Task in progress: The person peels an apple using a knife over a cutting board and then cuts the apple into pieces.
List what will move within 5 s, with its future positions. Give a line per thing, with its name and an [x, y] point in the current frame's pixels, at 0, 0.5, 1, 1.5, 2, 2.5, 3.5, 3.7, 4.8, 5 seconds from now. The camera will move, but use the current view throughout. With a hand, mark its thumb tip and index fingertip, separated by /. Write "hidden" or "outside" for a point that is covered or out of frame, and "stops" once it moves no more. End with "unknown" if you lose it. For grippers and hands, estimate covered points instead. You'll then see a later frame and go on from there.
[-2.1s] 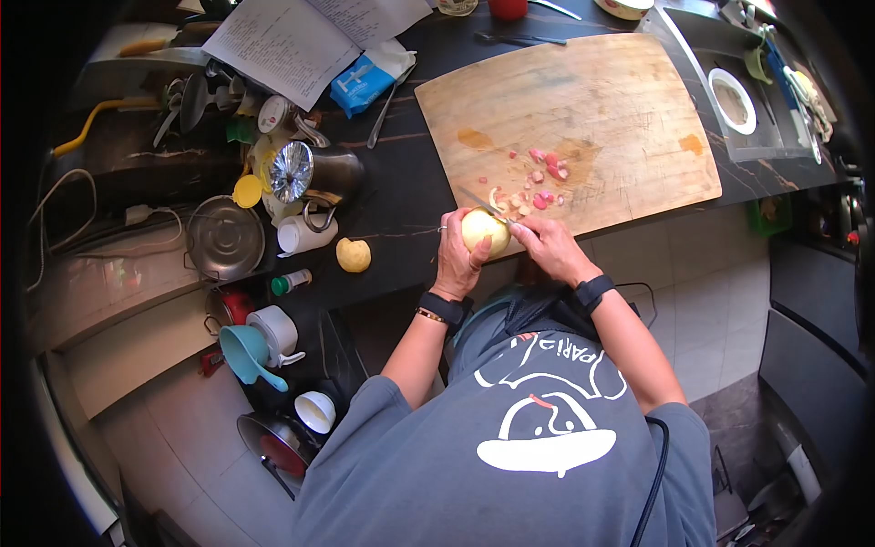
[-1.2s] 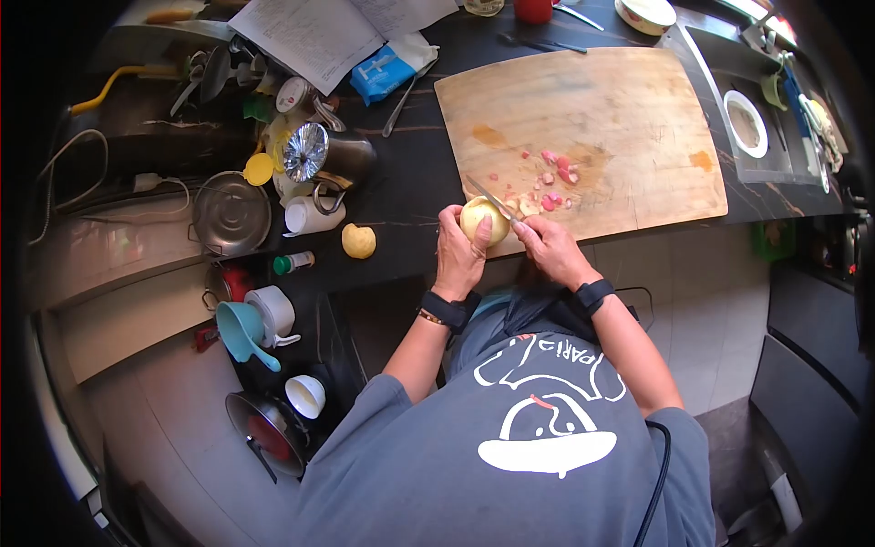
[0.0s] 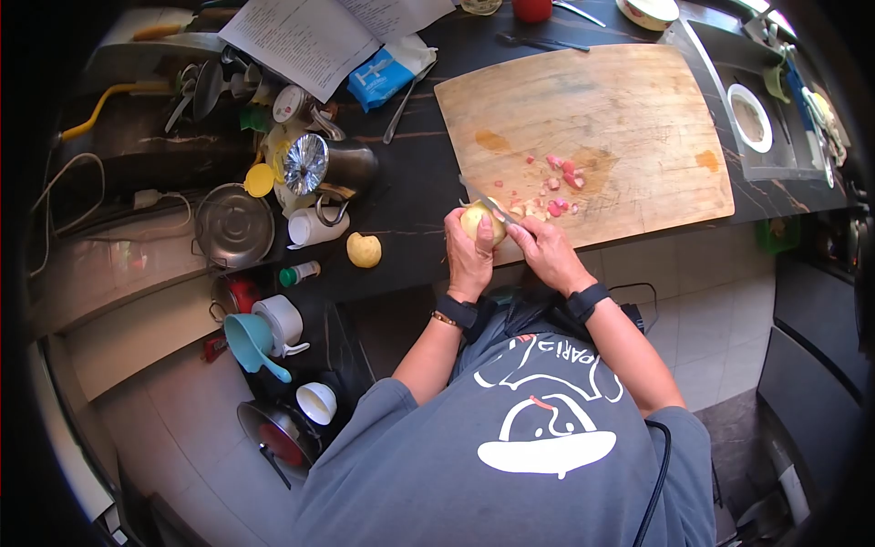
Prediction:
left hand: [487, 219]/[466, 212] [484, 223]/[465, 212] [483, 224]/[469, 214] [489, 228]/[470, 213] [497, 239]/[471, 212] [490, 245]/[471, 215] [488, 228]/[472, 215] [490, 227]/[474, 215] [497, 234]/[471, 215] [498, 234]/[471, 215]

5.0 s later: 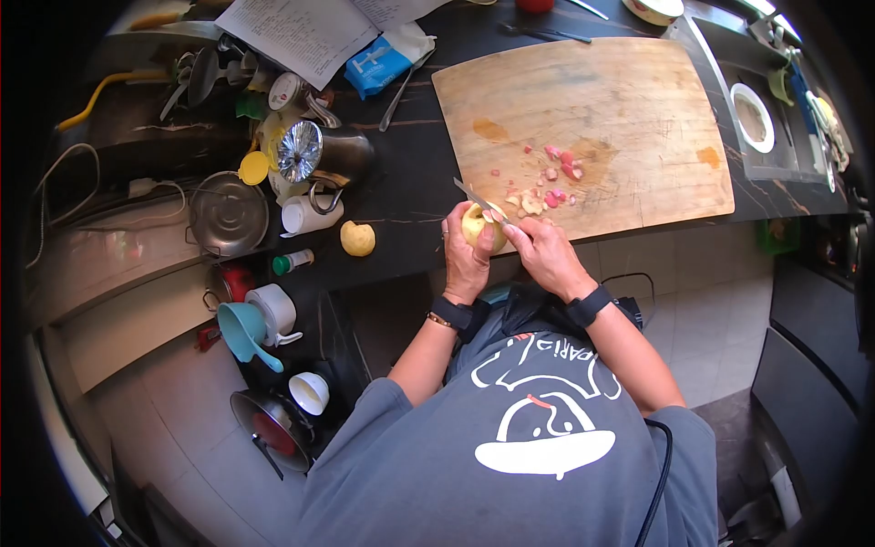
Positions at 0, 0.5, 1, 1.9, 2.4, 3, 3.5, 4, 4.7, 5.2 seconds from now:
left hand: [493, 223]/[467, 204] [492, 229]/[467, 205] [486, 230]/[467, 205] [487, 211]/[466, 202] [484, 206]/[471, 201] [490, 213]/[471, 195] [487, 220]/[469, 195] [492, 224]/[471, 194] [475, 209]/[459, 194] [476, 210]/[465, 200]
right hand: [508, 228]/[517, 237] [506, 220]/[508, 231] [507, 215]/[516, 245] [516, 228]/[527, 235] [513, 223]/[526, 230] [515, 211]/[516, 221] [511, 223]/[514, 225] [515, 215]/[513, 220] [511, 227]/[515, 229] [506, 225]/[514, 227]

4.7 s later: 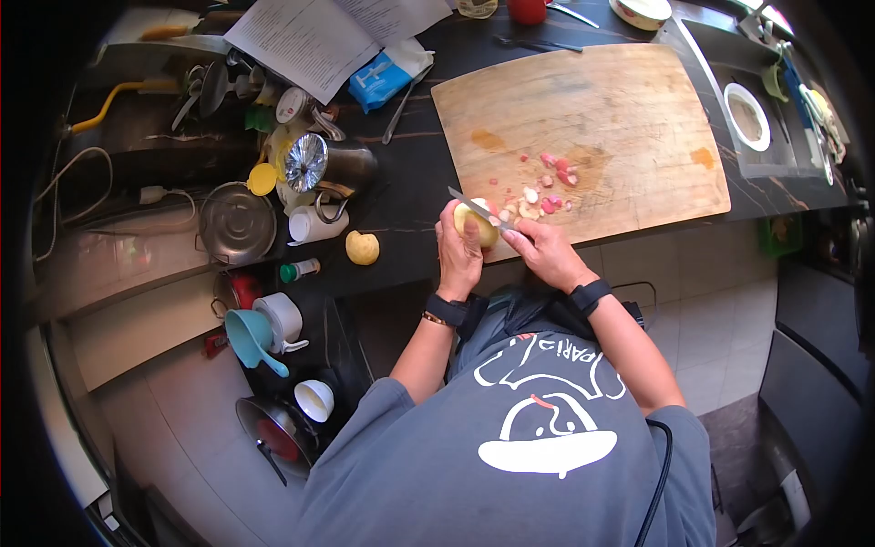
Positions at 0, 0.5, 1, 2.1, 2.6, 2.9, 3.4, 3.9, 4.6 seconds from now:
left hand: [473, 216]/[459, 202] [474, 217]/[464, 209] [477, 216]/[465, 206] [491, 221]/[467, 202] [494, 225]/[466, 201] [495, 225]/[466, 201] [486, 208]/[467, 199] [479, 217]/[458, 213] [480, 215]/[458, 209]

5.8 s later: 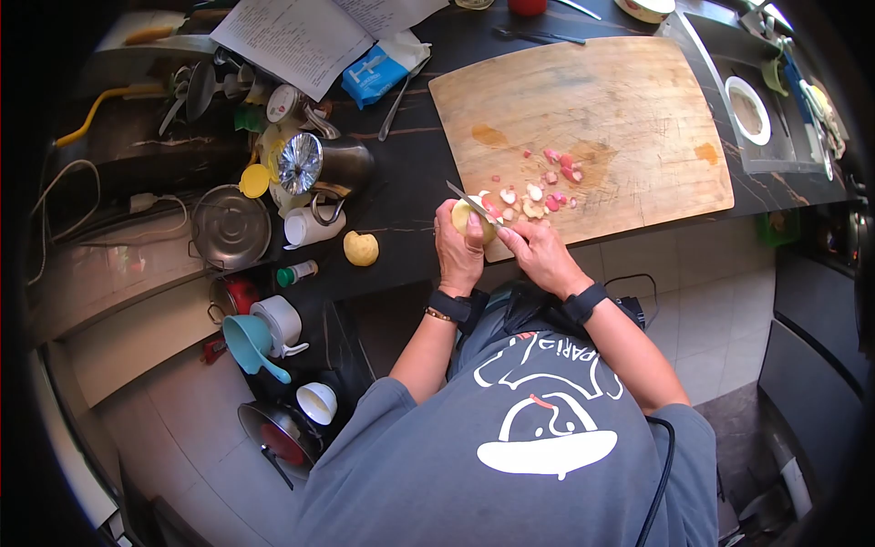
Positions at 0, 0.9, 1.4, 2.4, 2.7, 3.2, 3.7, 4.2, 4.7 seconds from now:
left hand: [476, 212]/[459, 203] [462, 208]/[456, 202] [476, 215]/[467, 213] [472, 208]/[473, 209] [447, 204]/[464, 208] [474, 215]/[466, 209] [484, 215]/[469, 207] [482, 222]/[471, 208] [481, 228]/[470, 207]

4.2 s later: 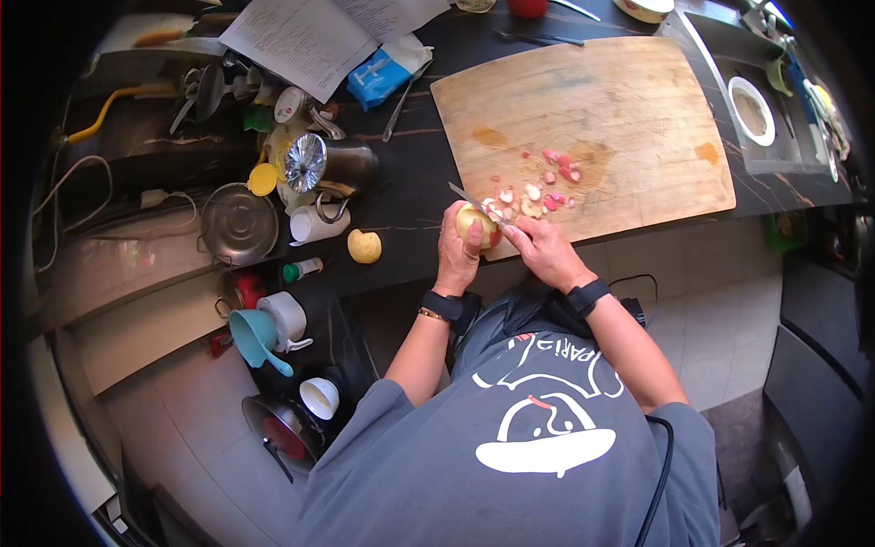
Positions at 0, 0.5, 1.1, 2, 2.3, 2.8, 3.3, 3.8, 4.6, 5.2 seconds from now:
paring knife: [488, 213] [496, 210] [495, 212] [499, 217] [486, 209] [490, 207] [490, 204] [503, 193] [489, 203] [490, 201]
left hand: [479, 221]/[471, 207] [478, 226]/[469, 207] [475, 227]/[469, 204] [476, 238]/[473, 207] [473, 208]/[462, 209] [484, 205]/[468, 201] stops
right hand: [504, 227]/[510, 234] [509, 218]/[518, 242] [507, 221]/[513, 236] [509, 223]/[522, 248] [506, 226]/[513, 233] [506, 227]/[516, 234] [506, 223]/[514, 230] [515, 211]/[524, 221] [506, 221]/[516, 232] [506, 218]/[516, 227]

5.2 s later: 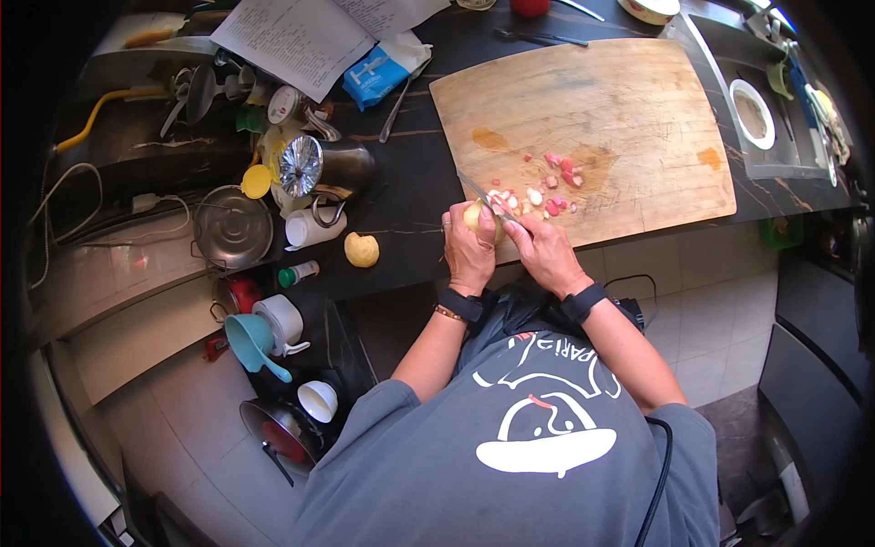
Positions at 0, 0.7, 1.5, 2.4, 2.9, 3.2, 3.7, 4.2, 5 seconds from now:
left hand: [492, 209]/[474, 206] [490, 222]/[473, 206] [492, 226]/[474, 205] [487, 233]/[476, 206] [490, 239]/[476, 208] [491, 237]/[477, 207] [482, 214]/[465, 206] stops

